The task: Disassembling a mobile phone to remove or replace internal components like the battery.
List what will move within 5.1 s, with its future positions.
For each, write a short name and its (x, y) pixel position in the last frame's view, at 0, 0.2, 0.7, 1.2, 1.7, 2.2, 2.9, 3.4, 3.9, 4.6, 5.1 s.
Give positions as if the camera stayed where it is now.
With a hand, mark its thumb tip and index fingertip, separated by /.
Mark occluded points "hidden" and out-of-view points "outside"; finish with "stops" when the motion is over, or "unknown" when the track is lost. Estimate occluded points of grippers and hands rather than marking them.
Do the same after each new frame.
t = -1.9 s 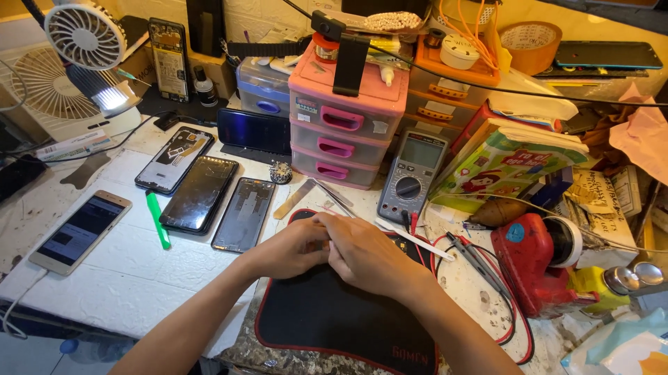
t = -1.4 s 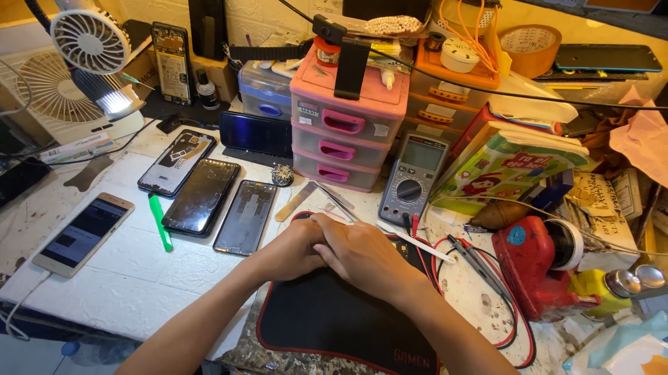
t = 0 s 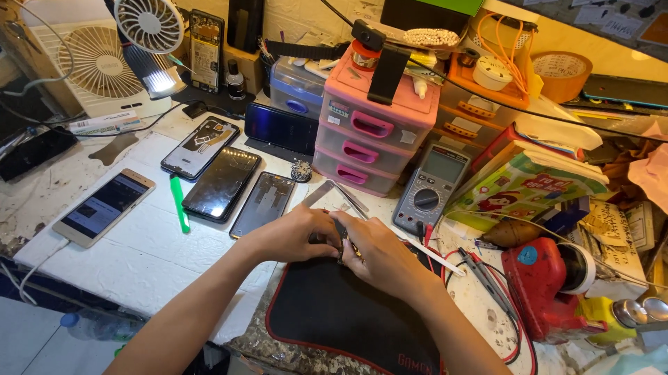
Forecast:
left hand: (338, 256)/(337, 250) (341, 257)/(341, 252) (343, 250)/(350, 255) (347, 260)/(346, 248) (318, 210)/(322, 204) (314, 210)/(317, 205) (318, 212)/(316, 210) (322, 215)/(325, 213) (325, 225)/(326, 224) (344, 260)/(349, 254) (351, 259)/(353, 256)
right hand: (344, 243)/(332, 215) (344, 244)/(331, 216) (343, 240)/(335, 211) (340, 246)/(332, 219) (342, 240)/(331, 211) (348, 243)/(335, 220) (348, 254)/(335, 228) (346, 246)/(340, 221) (355, 244)/(340, 219) (354, 246)/(341, 215) (352, 244)/(338, 212)

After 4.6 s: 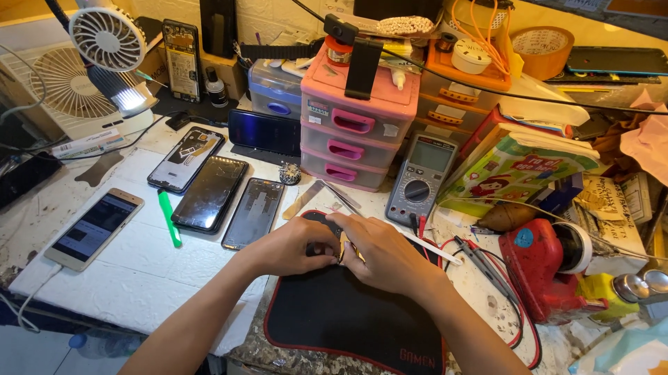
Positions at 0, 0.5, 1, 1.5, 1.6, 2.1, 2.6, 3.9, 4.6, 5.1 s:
left hand: (335, 261)/(340, 254) (342, 260)/(344, 256) (347, 256)/(340, 259) (347, 255)/(339, 260) (346, 254)/(339, 258) (348, 262)/(343, 263) (342, 257)/(341, 255) (302, 220)/(303, 216) (317, 240)/(319, 235) (320, 243)/(322, 237)
right hand: (343, 246)/(328, 217) (340, 245)/(323, 214) (336, 244)/(322, 217) (336, 244)/(322, 215) (337, 243)/(323, 215) (334, 243)/(318, 214) (335, 248)/(321, 221) (345, 251)/(329, 231) (349, 251)/(337, 237) (343, 251)/(331, 236)

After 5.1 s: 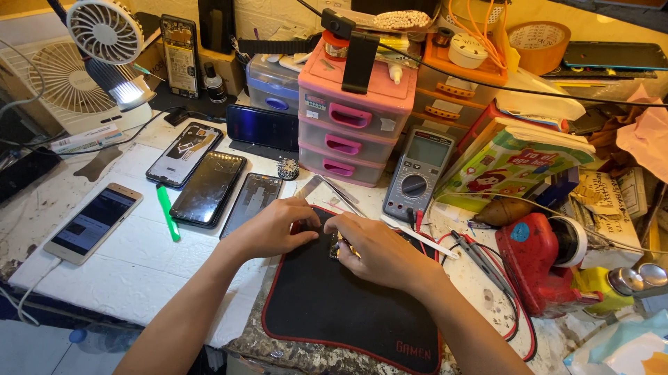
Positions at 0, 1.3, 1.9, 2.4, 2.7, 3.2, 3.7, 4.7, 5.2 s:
right hand: (338, 244)/(327, 229) (336, 236)/(327, 222) (344, 238)/(338, 225) (370, 263)/(368, 259) (372, 255)/(367, 252) (372, 253)/(368, 252) (367, 254)/(364, 255) (369, 253)/(358, 251) (369, 252)/(358, 253)

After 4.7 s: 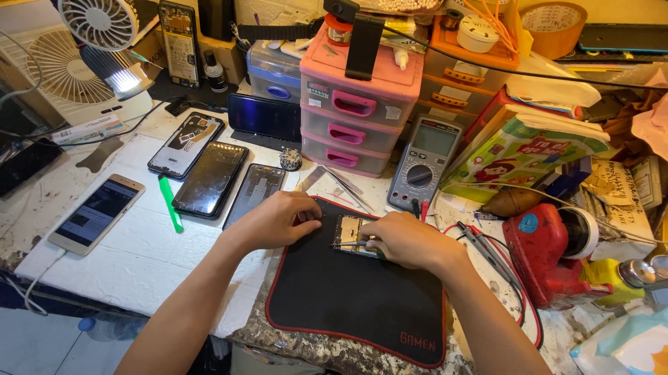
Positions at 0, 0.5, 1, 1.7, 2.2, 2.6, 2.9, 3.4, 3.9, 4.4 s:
small precision screwdriver: (357, 244) (357, 242) (358, 243) (342, 209) (358, 232) (363, 238) (364, 243) stops
left hand: (318, 226)/(321, 221) (317, 226)/(321, 219) (316, 226)/(320, 220) (322, 210)/(326, 208) (309, 213)/(313, 211) (306, 222)/(308, 223) (305, 227)/(307, 228) stops
right hand: (372, 244)/(361, 242) (372, 243)/(361, 244) (368, 242)/(356, 239) (360, 217)/(358, 229) (374, 228)/(374, 242) (375, 237)/(371, 242) (376, 242)/(369, 243) stops

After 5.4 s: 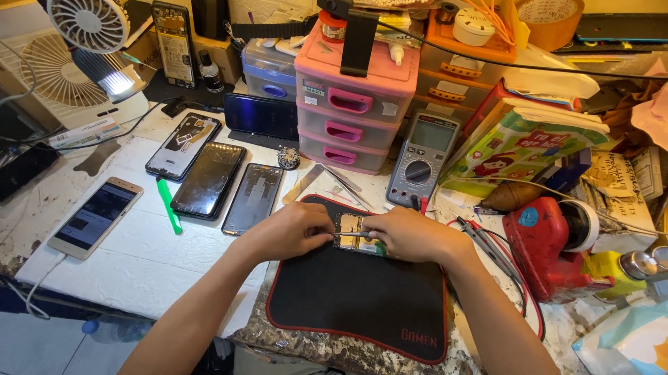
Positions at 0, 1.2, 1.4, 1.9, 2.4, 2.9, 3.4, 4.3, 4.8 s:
green plastic pry tool: (169, 204) (169, 204) (169, 204) (171, 208) (173, 212) (122, 146) (143, 160) (218, 42) (234, 17)
small precision screwdriver: (360, 234) (361, 239) (361, 238) (355, 241) (350, 243) (350, 242) (350, 241) (353, 242) hidden
left hand: (328, 237)/(331, 237) (282, 196)/(288, 197) (230, 156)/(238, 164) (144, 171)/(105, 125) (168, 183)/(149, 187) (114, 162)/(122, 159) (137, 155)/(144, 140) (207, 42)/(210, 38) (231, 23)/(234, 10)
right hand: (373, 236)/(365, 241) (365, 240)/(362, 234) (367, 238)/(364, 236) (362, 237)/(359, 242) (358, 241)/(359, 245) (358, 238)/(359, 244) (358, 237)/(362, 242) (359, 238)/(355, 238) (349, 243)/(352, 238)

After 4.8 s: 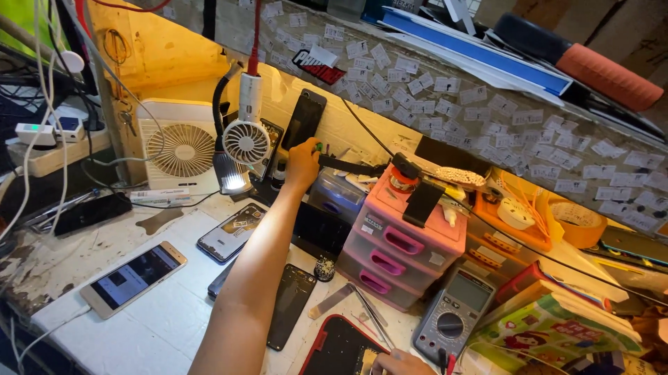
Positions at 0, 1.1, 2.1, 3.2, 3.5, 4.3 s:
left hand: (315, 152)/(321, 143) (297, 167)/(300, 129) (342, 286)/(359, 288) stops

